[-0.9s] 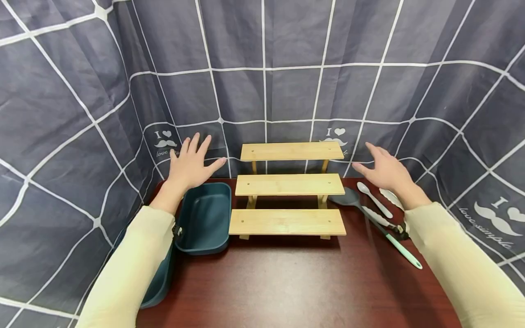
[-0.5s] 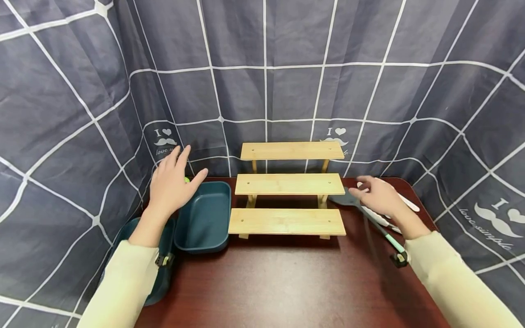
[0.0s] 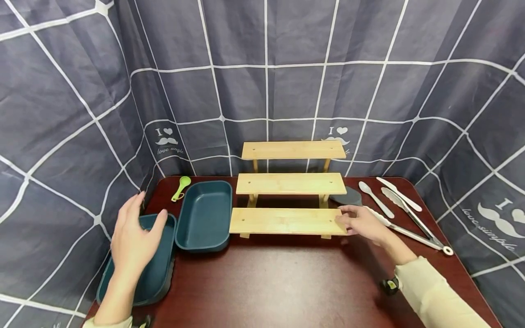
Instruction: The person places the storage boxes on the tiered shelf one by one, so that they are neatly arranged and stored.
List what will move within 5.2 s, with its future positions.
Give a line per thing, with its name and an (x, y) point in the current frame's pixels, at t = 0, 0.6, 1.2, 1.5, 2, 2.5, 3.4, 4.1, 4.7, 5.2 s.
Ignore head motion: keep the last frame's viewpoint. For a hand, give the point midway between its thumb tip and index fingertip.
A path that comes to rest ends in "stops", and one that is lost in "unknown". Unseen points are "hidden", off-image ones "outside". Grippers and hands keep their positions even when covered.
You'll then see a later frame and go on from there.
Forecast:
dark teal plastic storage box: (144, 260) (144, 260) (144, 260) (144, 260) (141, 257) (141, 257) (138, 257) (137, 250) (152, 233) (184, 210)
left hand: (156, 201) (104, 268) (101, 300) (112, 301) (123, 296) (121, 298) (114, 300) (113, 291) (122, 270) (148, 241)

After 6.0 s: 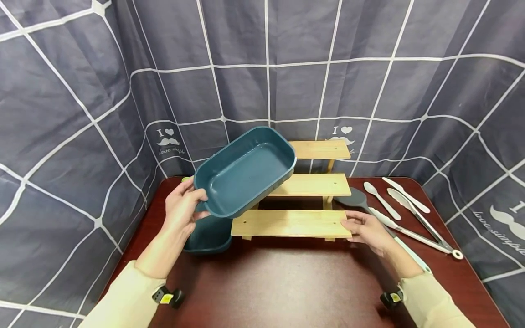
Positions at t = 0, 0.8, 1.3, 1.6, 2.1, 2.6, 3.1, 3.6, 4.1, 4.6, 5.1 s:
dark teal plastic storage box: (246, 172) (294, 145) (297, 143) stops
left hand: (204, 187) (252, 145) (259, 137) (261, 137) (261, 135) (260, 132) (249, 128) (221, 142) (189, 189) (172, 236) (186, 250)

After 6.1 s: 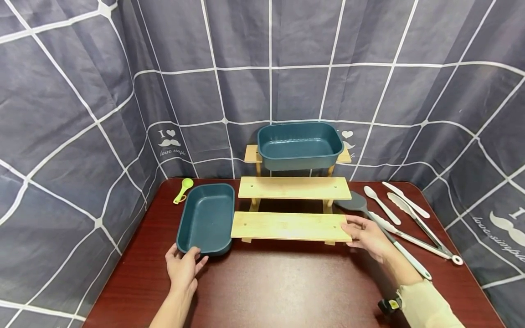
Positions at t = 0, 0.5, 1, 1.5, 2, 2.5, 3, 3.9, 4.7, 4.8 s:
dark teal plastic storage box: (207, 220) (203, 220) (199, 220) (199, 221) (205, 223) (204, 223) (202, 222) (184, 219) (183, 230) (186, 230)
left hand: (190, 245) (179, 244) (173, 244) (179, 246) (178, 247) (180, 246) (176, 245) (153, 240) stops

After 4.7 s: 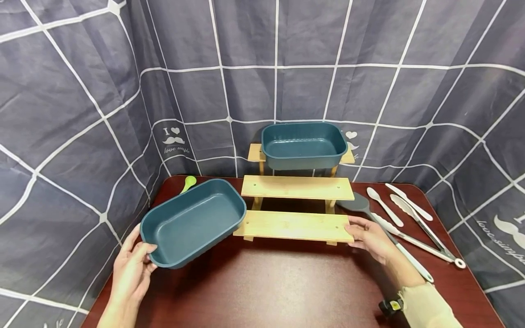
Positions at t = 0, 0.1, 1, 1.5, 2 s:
dark teal plastic storage box: (194, 223) (197, 224) (261, 229) (289, 228) hidden
left hand: (152, 233) (155, 232) (217, 220) (249, 214) unknown

